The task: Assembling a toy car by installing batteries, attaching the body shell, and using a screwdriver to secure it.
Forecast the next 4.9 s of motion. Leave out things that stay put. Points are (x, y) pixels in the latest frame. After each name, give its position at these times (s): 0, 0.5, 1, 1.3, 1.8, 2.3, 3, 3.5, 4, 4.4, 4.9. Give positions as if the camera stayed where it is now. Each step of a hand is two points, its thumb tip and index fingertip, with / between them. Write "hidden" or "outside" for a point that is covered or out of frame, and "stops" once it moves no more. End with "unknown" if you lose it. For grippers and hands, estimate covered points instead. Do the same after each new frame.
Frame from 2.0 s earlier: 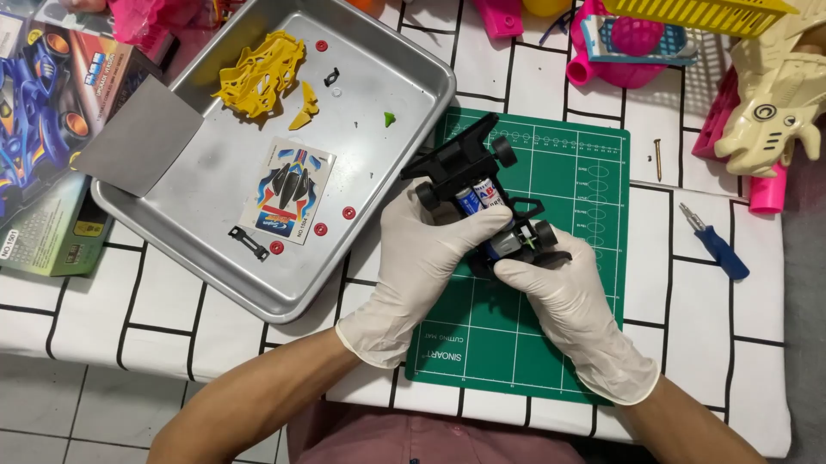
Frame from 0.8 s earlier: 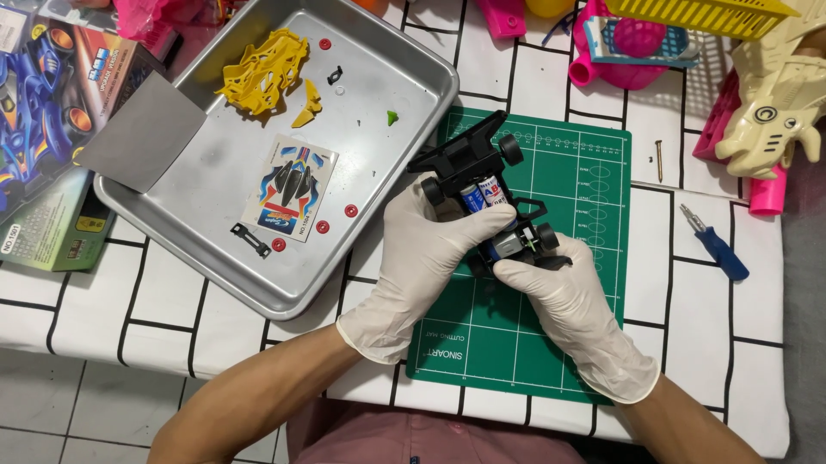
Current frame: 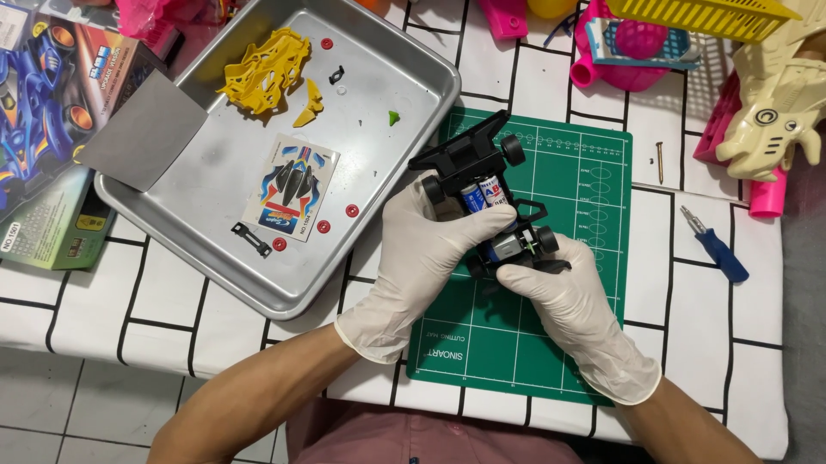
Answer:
black toy car chassis: (489, 206) (506, 230) (512, 242) (512, 243) (516, 245) (528, 260) (529, 263) (534, 268) (535, 276) (536, 275) (534, 262)
left hand: (515, 214)/(488, 175) (538, 244)/(509, 204) (546, 255)/(519, 218) (543, 255)/(519, 216) (543, 259)/(522, 222) (544, 276)/(527, 241) (551, 284)/(536, 249) (559, 297)/(547, 259) (557, 300)/(544, 266) (553, 302)/(540, 266) (553, 284)/(545, 244)
right hand: (496, 272)/(502, 239) (574, 219)/(565, 195) (539, 238)/(543, 220) (537, 237)/(540, 223) (572, 219)/(554, 217) (587, 203)/(550, 174) (580, 209)/(545, 187) (577, 217)/(546, 208) (565, 225)/(546, 229) (567, 226)/(562, 237) (585, 202)/(550, 203)

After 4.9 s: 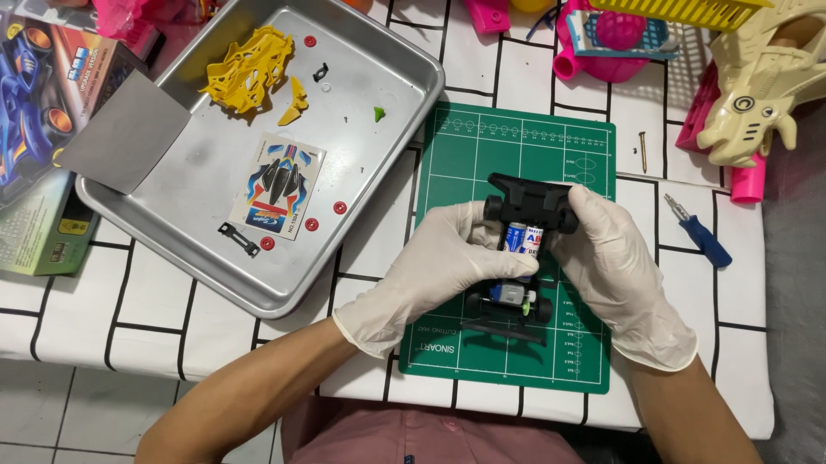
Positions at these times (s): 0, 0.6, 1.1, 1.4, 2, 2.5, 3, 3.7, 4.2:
black toy car chassis: (520, 253) (510, 238) (504, 239) (504, 227) (504, 222) (506, 227) (506, 238) (503, 230) (495, 221)
blue and white AA battery: (532, 244) (532, 244) (518, 231) (527, 230) (565, 232) (540, 229) (534, 230) (520, 230) (518, 220)
left hand: (538, 273)/(530, 234) (507, 225)/(518, 203) (507, 223)/(517, 198) (506, 210)/(517, 194) (508, 202)/(509, 191) (518, 214)/(518, 192) (514, 225)/(515, 204) (501, 218)/(483, 167) (487, 215)/(451, 144)
right hand: (568, 192)/(534, 194) (540, 221)/(546, 201) (517, 230)/(522, 191) (524, 221)/(535, 193) (540, 221)/(552, 198) (518, 228)/(514, 188) (510, 238)/(509, 201) (524, 238)/(528, 209) (534, 231)/(537, 206)

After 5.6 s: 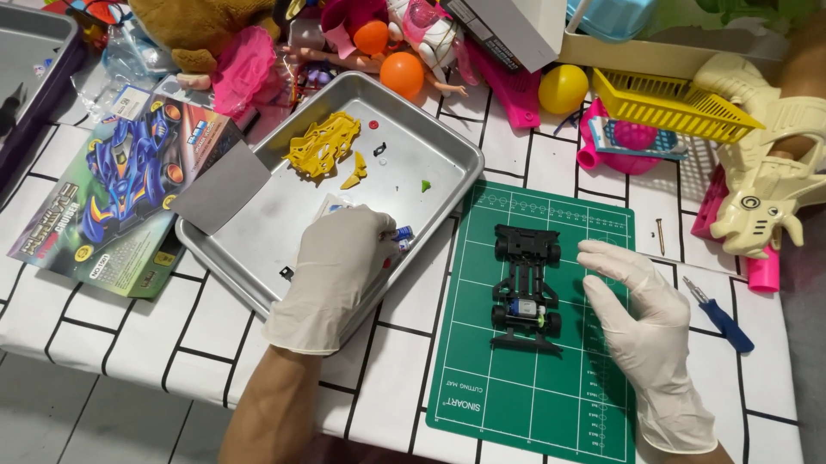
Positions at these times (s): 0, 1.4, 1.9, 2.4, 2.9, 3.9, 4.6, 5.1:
long black battery clip: (296, 278) (544, 286) (546, 289) (527, 277) (526, 278) (530, 279) stops
left hand: (393, 250)/(392, 244) (501, 271)/(541, 264) (543, 274)/(562, 252) (519, 293)/(518, 246) (509, 285)/(522, 256) (506, 275)/(524, 272) (500, 277)/(532, 275) (494, 280)/(525, 275)
right hand: (588, 278)/(583, 261) (566, 308)/(558, 287) (552, 296)/(552, 280) (539, 276)/(535, 272) (540, 274)/(531, 270) (552, 276)/(541, 273) (570, 285)/(541, 275) (573, 292)/(539, 277)

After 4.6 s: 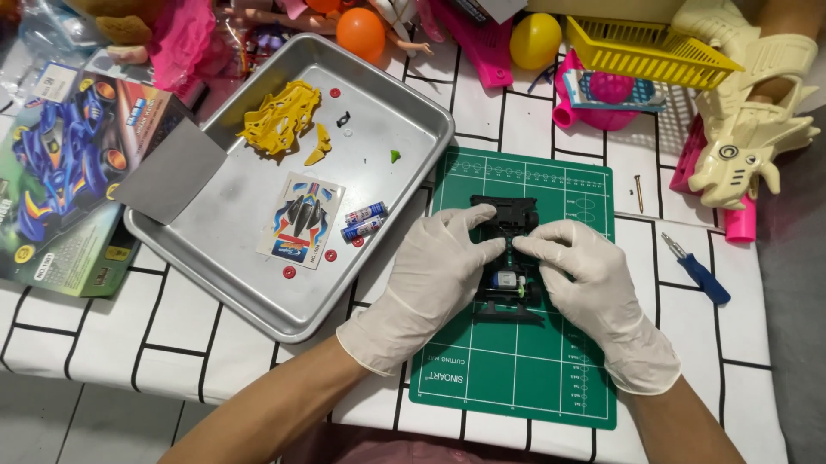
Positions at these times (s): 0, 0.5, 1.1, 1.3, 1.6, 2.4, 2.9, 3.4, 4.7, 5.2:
yellow car body shell: (280, 117) (280, 117) (280, 117) (280, 117) (280, 117) (288, 113) (340, 93) (542, 221) (506, 254) (508, 256)
left hand: (477, 248)/(510, 243) (471, 251)/(503, 244) (488, 239)/(511, 214) (407, 197)/(422, 171) (289, 155)/(278, 114) (276, 158)/(264, 140) (304, 122)/(307, 108) (478, 254)/(485, 246) (526, 311)/(485, 192) (521, 306)/(491, 200)
right hand: (548, 250)/(518, 242) (551, 258)/(516, 244) (567, 246)/(538, 230) (566, 248)/(545, 231) (564, 255)/(546, 235) (548, 252)/(529, 244) (553, 251)/(540, 232) (521, 308)/(619, 205) (513, 313)/(523, 207) (521, 312)/(518, 205)

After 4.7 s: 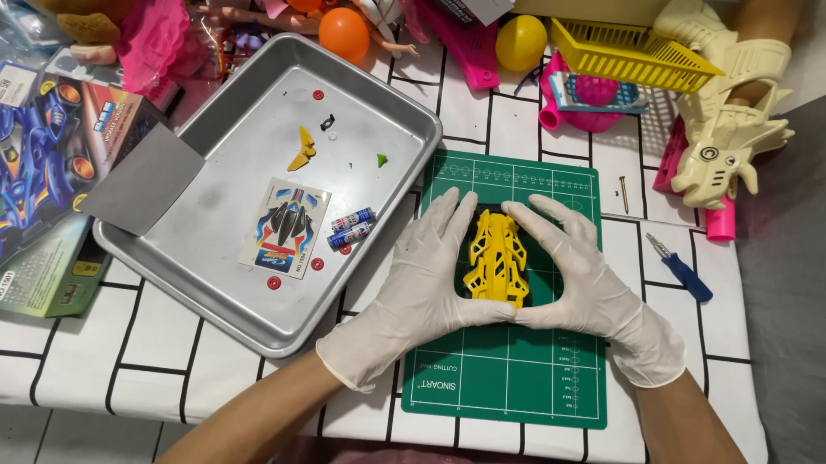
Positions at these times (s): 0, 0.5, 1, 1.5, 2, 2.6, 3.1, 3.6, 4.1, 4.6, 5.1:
black toy car chassis: (496, 267) (496, 267) (496, 267) (490, 281) (482, 279) (478, 285) stops
yellow car body shell: (497, 259) (499, 260) (500, 268) (496, 274) (495, 276) (489, 282) stops
left hand: (517, 315)/(474, 195) (512, 309)/(480, 203) (512, 304)/(483, 216) (503, 315)/(484, 216) (492, 285)/(477, 198) (470, 246)/(465, 233) (484, 266)/(482, 238) (489, 282)/(465, 223) (487, 270)/(458, 209) (486, 268)/(460, 209) (493, 283)/(459, 201)
right hand: (505, 317)/(512, 210) (512, 315)/(507, 208) (514, 321)/(499, 222) (506, 337)/(509, 216) (499, 332)/(515, 220) (494, 340)/(498, 236) (490, 335)/(498, 236) (490, 341)/(493, 234) (494, 336)/(489, 238) (493, 335)/(489, 239) (486, 338)/(488, 233)

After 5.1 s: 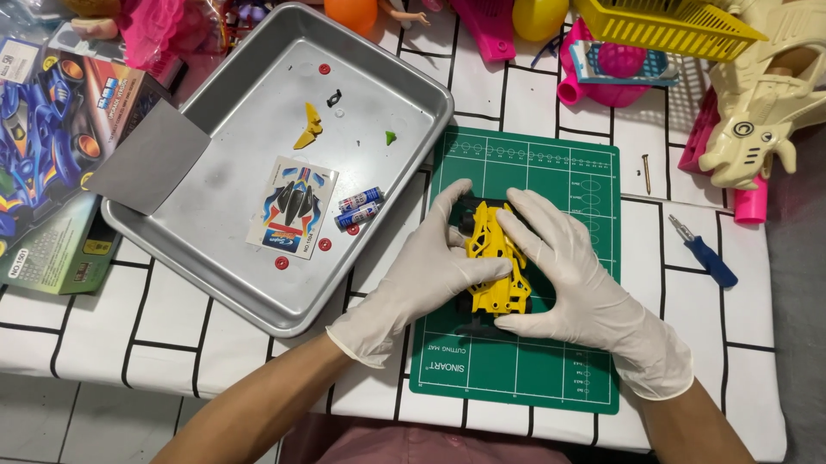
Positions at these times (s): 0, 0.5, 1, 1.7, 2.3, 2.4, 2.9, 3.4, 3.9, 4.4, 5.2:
small black body latch: (334, 98) (334, 98) (334, 98) (337, 94) (410, 154) (426, 167) (532, 254) (525, 286) hidden hidden hidden
left hand: (504, 266)/(470, 181) (511, 264)/(463, 177) (504, 265)/(487, 174) (330, 99)/(331, 102) (481, 206)/(478, 201) (506, 231)/(499, 223) (522, 256)/(526, 249) (502, 275)/(512, 222) (518, 273)/(507, 213) (516, 272)/(501, 208) (514, 270)/(501, 205)
right hand: (496, 322)/(500, 214) (501, 312)/(500, 211) (500, 312)/(501, 213) (499, 314)/(502, 214) (514, 298)/(540, 201) (532, 271)/(552, 220) (536, 263)/(538, 254) (531, 278)/(528, 279) (510, 306)/(498, 307) (504, 291)/(496, 295) (498, 286)/(488, 288)

